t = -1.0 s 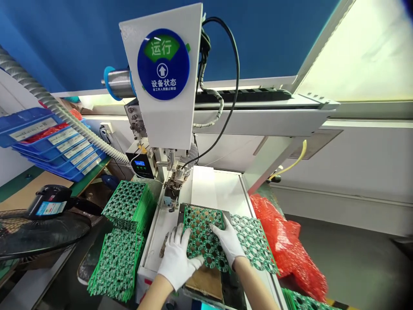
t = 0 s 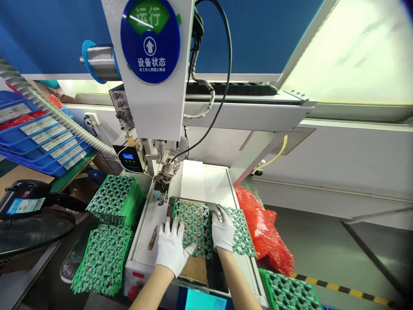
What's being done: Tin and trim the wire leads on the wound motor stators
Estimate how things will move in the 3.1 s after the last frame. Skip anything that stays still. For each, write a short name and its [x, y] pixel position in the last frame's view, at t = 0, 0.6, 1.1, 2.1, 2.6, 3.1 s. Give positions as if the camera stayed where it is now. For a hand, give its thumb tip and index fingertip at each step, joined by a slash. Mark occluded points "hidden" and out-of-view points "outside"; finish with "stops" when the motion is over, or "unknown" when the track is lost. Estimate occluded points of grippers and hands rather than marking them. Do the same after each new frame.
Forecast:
left hand: [195, 241]/[183, 221] [178, 254]/[173, 235] [158, 300]/[158, 302] outside outside outside
right hand: [212, 210]/[215, 204] [213, 204]/[213, 201] [180, 229]/[182, 210] [217, 220]/[219, 213] [231, 238]/[228, 230] [240, 260]/[235, 264]

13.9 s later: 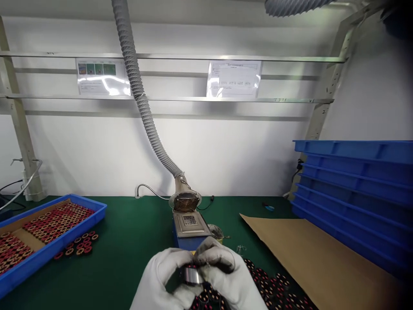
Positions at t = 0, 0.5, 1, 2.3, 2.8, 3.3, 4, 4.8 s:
red and black wound stator with metal ring: [192, 274] [187, 259] [179, 258] [179, 255] [177, 261] [170, 269] [175, 261] [180, 262]
left hand: [185, 281]/[197, 263] [179, 264]/[185, 248] [169, 262]/[170, 245] [167, 266]/[168, 245] [164, 264]/[165, 248] [153, 251]/[156, 254] [160, 260]/[165, 253] [165, 247]/[164, 236]
right hand: [194, 268]/[197, 266] [188, 260]/[186, 241] [187, 257]/[177, 246] [188, 251]/[177, 250] [186, 254]/[173, 252] [179, 259]/[168, 255] [184, 259]/[176, 248] [173, 269]/[183, 265]

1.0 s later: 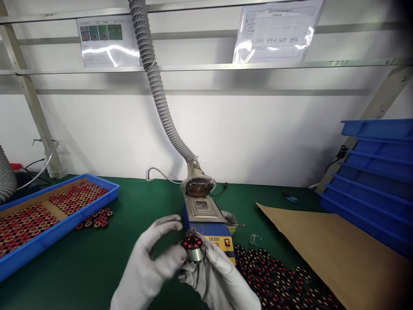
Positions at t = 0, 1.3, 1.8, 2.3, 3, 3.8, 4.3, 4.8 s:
red and black wound stator with metal ring: [194, 247] [194, 244] [192, 250] [184, 257] [190, 250] [194, 251] [194, 251] [189, 258]
left hand: [183, 250]/[183, 232] [180, 253]/[182, 232] [177, 251]/[179, 235] [165, 237]/[168, 241] [173, 246]/[178, 241] [179, 235]/[177, 223] [183, 239]/[179, 225] [186, 239]/[188, 236]
right hand: [204, 248]/[191, 233] [205, 241]/[192, 238] [202, 244]/[187, 239] [194, 248]/[182, 242] [201, 249]/[190, 235] [187, 256]/[199, 256] [190, 258]/[199, 258] [187, 265]/[192, 264]

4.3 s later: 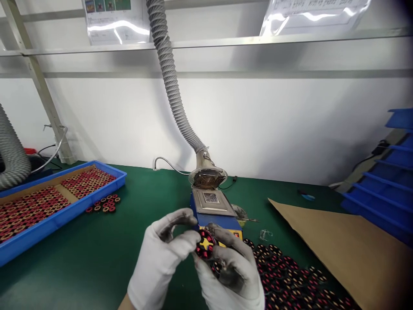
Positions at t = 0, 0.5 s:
red and black wound stator with metal ring: [206, 244] [200, 250]
left hand: [193, 231]/[190, 215] [197, 231]/[199, 228]
right hand: [200, 250]/[211, 251] [196, 256]/[202, 256]

